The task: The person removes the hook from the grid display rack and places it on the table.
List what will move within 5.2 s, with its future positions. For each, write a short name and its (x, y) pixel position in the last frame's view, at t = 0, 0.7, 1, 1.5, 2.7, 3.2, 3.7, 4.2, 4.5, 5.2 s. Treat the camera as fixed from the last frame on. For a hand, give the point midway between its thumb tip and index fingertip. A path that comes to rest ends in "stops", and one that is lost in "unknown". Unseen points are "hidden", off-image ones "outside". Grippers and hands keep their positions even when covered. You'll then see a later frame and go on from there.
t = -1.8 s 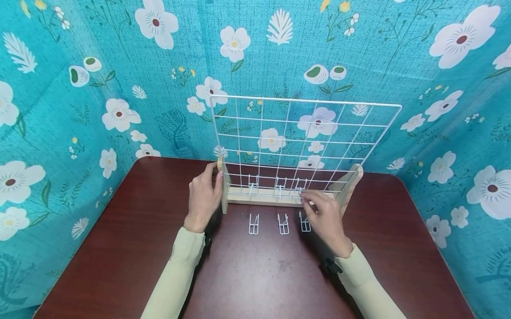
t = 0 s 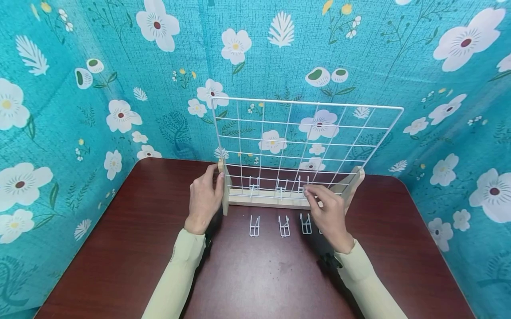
white wire hook: (303, 184) (299, 190) (294, 193) (283, 203) (261, 212) (250, 213) (240, 220) (236, 221) (234, 223) (231, 226)
right hand: (310, 189) (307, 194) (301, 198) (289, 204) (267, 212) (256, 215) (244, 219) (239, 219) (236, 220) (234, 222)

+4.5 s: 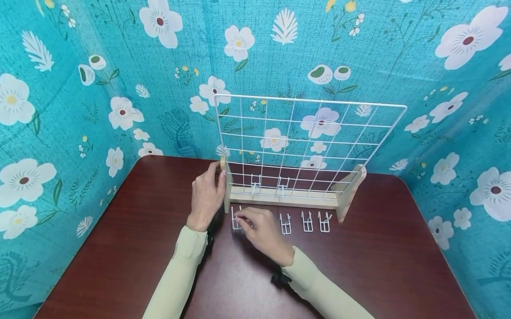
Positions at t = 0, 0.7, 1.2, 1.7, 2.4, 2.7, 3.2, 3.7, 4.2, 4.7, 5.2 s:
right hand: (238, 218) (236, 220) (236, 218) (235, 219) (234, 218) (235, 218) (236, 215) (236, 214) (242, 210) (251, 204) (263, 199)

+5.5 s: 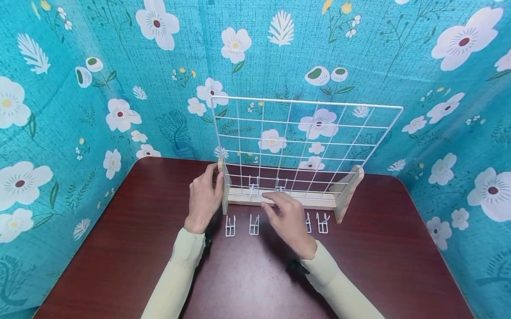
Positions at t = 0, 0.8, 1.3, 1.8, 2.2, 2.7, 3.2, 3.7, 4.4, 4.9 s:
right hand: (266, 199) (280, 195) (282, 195) (282, 196) (282, 197) (283, 198) (283, 197) (285, 192) (286, 193) (283, 201)

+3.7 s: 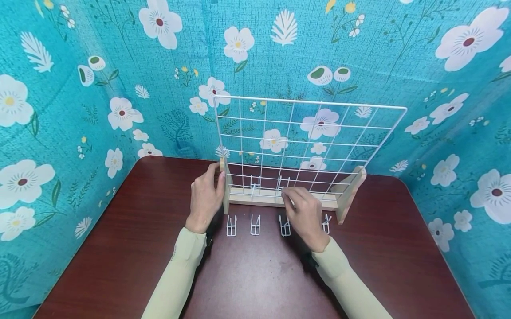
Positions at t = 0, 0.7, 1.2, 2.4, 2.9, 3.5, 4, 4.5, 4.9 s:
white wire hook: (283, 185) (285, 185) (281, 193) (265, 213) (255, 222) (248, 231) (245, 237) (244, 241) (244, 243)
right hand: (287, 192) (288, 193) (285, 201) (270, 220) (261, 230) (253, 236) (249, 239) stops

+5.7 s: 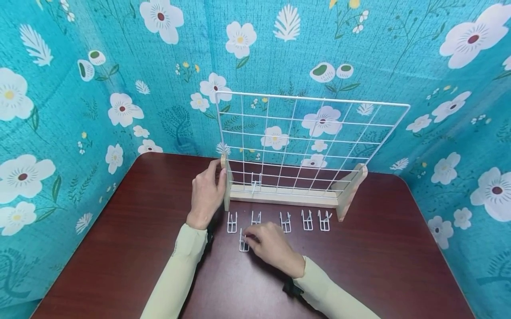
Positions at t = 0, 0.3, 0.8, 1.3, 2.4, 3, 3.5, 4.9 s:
right hand: (246, 238) (245, 238) (246, 237) (252, 229) (266, 198) (268, 188) (263, 183) (255, 191)

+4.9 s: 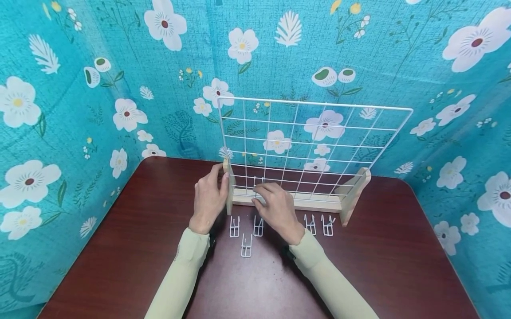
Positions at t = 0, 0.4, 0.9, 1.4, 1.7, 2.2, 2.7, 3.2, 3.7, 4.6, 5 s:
white wire hook: (258, 186) (258, 186) (258, 186) (258, 186) (258, 186) (260, 182) (257, 184) (260, 187) (263, 188) (269, 195) (272, 200)
right hand: (257, 195) (259, 195) (259, 194) (259, 192) (260, 192) (261, 188) (258, 190) (262, 194) (265, 196) (272, 201) (276, 207)

